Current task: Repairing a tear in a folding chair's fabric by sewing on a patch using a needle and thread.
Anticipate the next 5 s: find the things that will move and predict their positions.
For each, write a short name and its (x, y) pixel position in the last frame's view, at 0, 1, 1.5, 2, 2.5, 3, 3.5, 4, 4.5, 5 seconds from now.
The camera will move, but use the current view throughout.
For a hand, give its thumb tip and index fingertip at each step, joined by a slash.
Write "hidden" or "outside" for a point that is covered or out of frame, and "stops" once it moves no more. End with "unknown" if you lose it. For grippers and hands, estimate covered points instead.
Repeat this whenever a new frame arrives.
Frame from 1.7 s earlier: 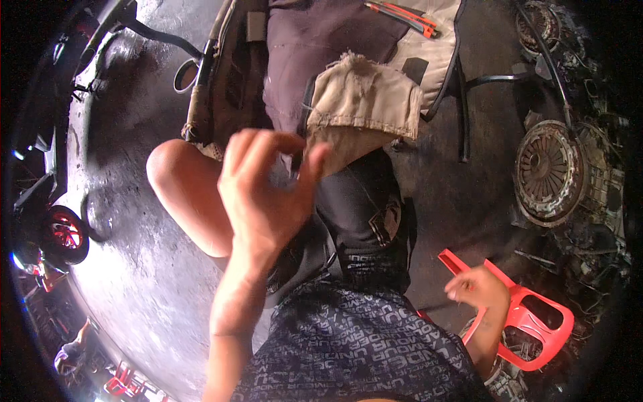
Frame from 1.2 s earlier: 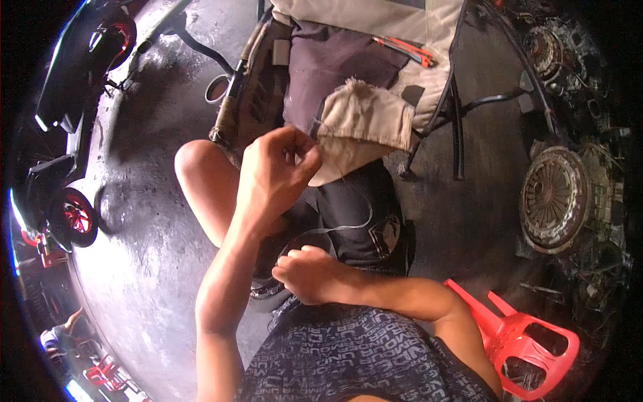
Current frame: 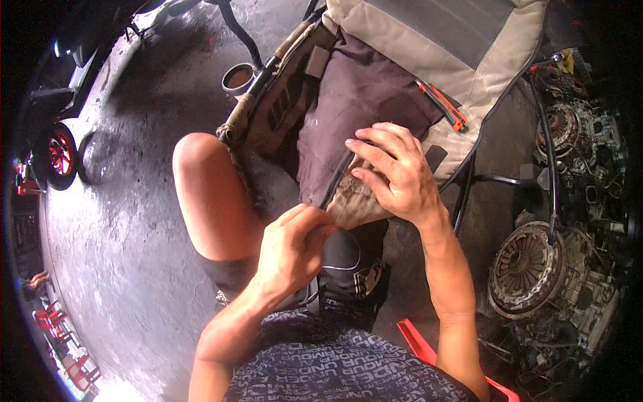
beige fabric patch: (360, 181) (383, 190) (383, 186) (393, 176) (393, 176) (393, 176) (393, 176) (388, 160) (373, 182) (391, 183)
sewing needle with thread: (333, 214) (347, 210) (343, 207) (338, 235) (316, 300) (324, 305) (332, 306) (293, 311) (240, 351) (281, 289)
left hand: (328, 229)/(326, 225) (352, 234)/(352, 229) (343, 217)/(339, 219) (336, 254)/(328, 254) (315, 321)/(316, 312) (317, 329)/(322, 319) (323, 327)/(328, 316) (287, 340)/(291, 319) (231, 385)/(230, 358) (313, 239)/(315, 216)
right hand: (359, 173)/(354, 144) (362, 186)/(368, 159) (360, 176)/(366, 157) (433, 165)/(456, 121) (357, 263)/(371, 190) (364, 260)/(354, 248) (360, 200)/(362, 194) (352, 201)/(352, 193) (362, 172)/(363, 167) (447, 124)/(468, 93)

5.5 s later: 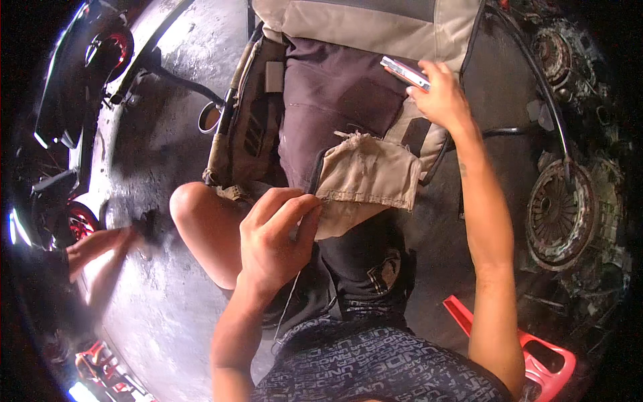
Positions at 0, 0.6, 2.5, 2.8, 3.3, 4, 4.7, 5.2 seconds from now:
orange and black utility knife: (409, 73) (367, 242) (332, 246) (350, 252) (325, 246) (332, 259) (433, 74) (425, 88)
left hand: (313, 211)/(314, 201) (302, 215)/(305, 208) (295, 211)/(304, 205) (282, 205)/(289, 201) (274, 211)/(286, 206) (268, 208)/(280, 199) (206, 87)/(202, 87) (275, 195)/(275, 186)
right hand: (412, 86)/(423, 60) (379, 273)/(371, 243) (335, 280)/(346, 251) (348, 284)/(355, 254) (328, 283)/(339, 250) (331, 294)/(340, 264) (439, 96)/(447, 74) (379, 179)/(369, 129)

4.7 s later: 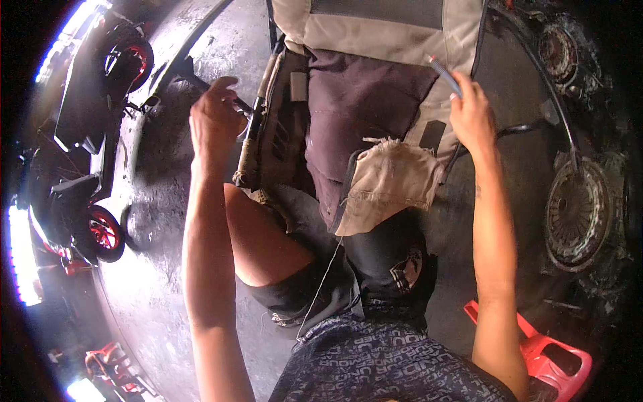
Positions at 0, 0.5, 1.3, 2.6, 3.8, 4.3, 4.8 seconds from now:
orange and black utility knife: (448, 78) (446, 93) stops
beige fabric patch: (394, 175) (396, 164) (396, 160) (394, 164) (399, 162) stops
sewing needle with thread: (313, 301) (313, 301) (313, 301) (330, 291) (316, 331) (298, 324) (297, 322)
left hand: (241, 91)/(236, 91) (307, 191)/(308, 183) (363, 171)/(367, 186) (368, 167)/(376, 179) (313, 353)/(318, 345) (292, 335)/(297, 335) (296, 330)/(302, 329)
right hand: (456, 99)/(461, 78) (405, 174)/(394, 129) (331, 254)/(343, 248) (364, 236)/(371, 271) (378, 266)/(362, 278) (405, 194)/(398, 178) (386, 175)/(381, 164)

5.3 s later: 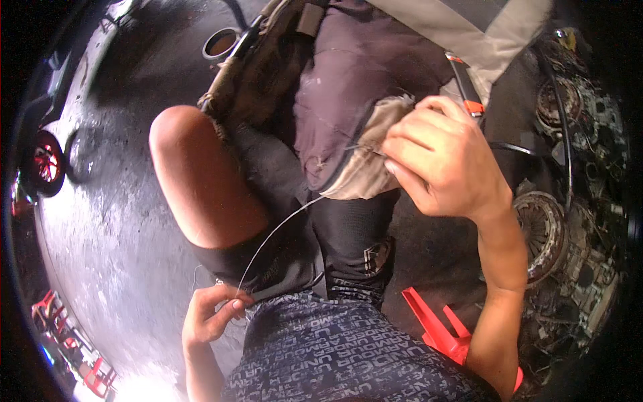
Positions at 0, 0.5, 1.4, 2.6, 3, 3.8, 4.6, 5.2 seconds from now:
beige fabric patch: (385, 126) (385, 126) (385, 126) (385, 126) (385, 126) (415, 132) (419, 137) (420, 140)
sewing needle with thread: (238, 291) (251, 305) (193, 327) hidden (389, 233) (420, 159) (388, 180) (383, 174)
left hand: (241, 302)/(246, 302) (255, 318)/(254, 308) (198, 329)/(196, 319) (326, 224)/(315, 187) (324, 161)/(329, 140) (366, 149)/(369, 110) (367, 145)/(366, 121) (372, 144)/(366, 122)
right hand: (400, 163)/(397, 147) (271, 300)/(264, 296) (283, 236)/(285, 234) (392, 231)/(390, 222) (398, 242)/(398, 235) (425, 168)/(426, 157) (395, 195)/(386, 190) (391, 188)/(382, 188)

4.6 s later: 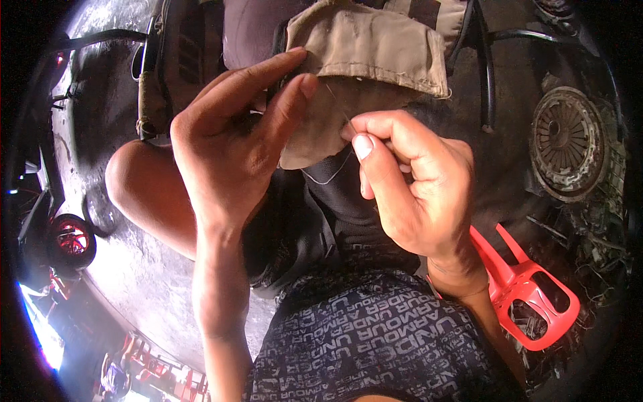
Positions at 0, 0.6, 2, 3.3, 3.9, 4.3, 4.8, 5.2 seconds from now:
beige fabric patch: (367, 45) (369, 48) (396, 61) (270, 27) (249, 18) (234, 23) (215, 27) (219, 28)
sewing needle with thread: (348, 122) (336, 117) hidden (287, 107) (298, 99) (296, 107) (283, 121) (291, 128)
left hand: (301, 88)/(290, 58) (304, 85)/(292, 60) (351, 62)/(360, 26) (236, 46)/(238, 50) (256, 58)/(257, 47) (241, 68)/(255, 64) (227, 80)/(246, 69) (229, 76)/(246, 63)
right hand: (367, 138)/(354, 135) (357, 130)/(347, 135) (317, 127)/(310, 126) (291, 125)/(293, 113) (295, 119)/(298, 112) (300, 125)/(298, 123) (296, 147)/(293, 143) (300, 154)/(299, 151)

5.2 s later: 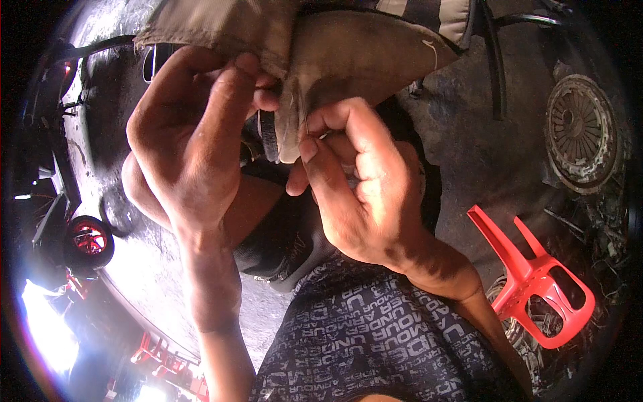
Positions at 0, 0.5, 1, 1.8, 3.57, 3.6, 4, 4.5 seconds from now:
beige fabric patch: (226, 25) (225, 25) (227, 24) (235, 23) (242, 35) stops
sewing needle with thread: (304, 119) (306, 113) (307, 112) (313, 106) (319, 101) (319, 100) (319, 91) (324, 91)
left hand: (240, 71)/(256, 58) (239, 67)/(252, 54) (240, 65)/(252, 58) (248, 62)/(255, 59) (249, 79)/(257, 87) (247, 77)/(256, 86) (240, 68)/(252, 68) (258, 62)/(264, 71)
right hand: (314, 144)/(313, 141) (310, 136)/(312, 133) (313, 137)/(312, 131) (318, 122)/(315, 117) (332, 119)/(324, 108) (333, 121)/(326, 106) (337, 110)/(334, 96) (345, 105)/(336, 95)

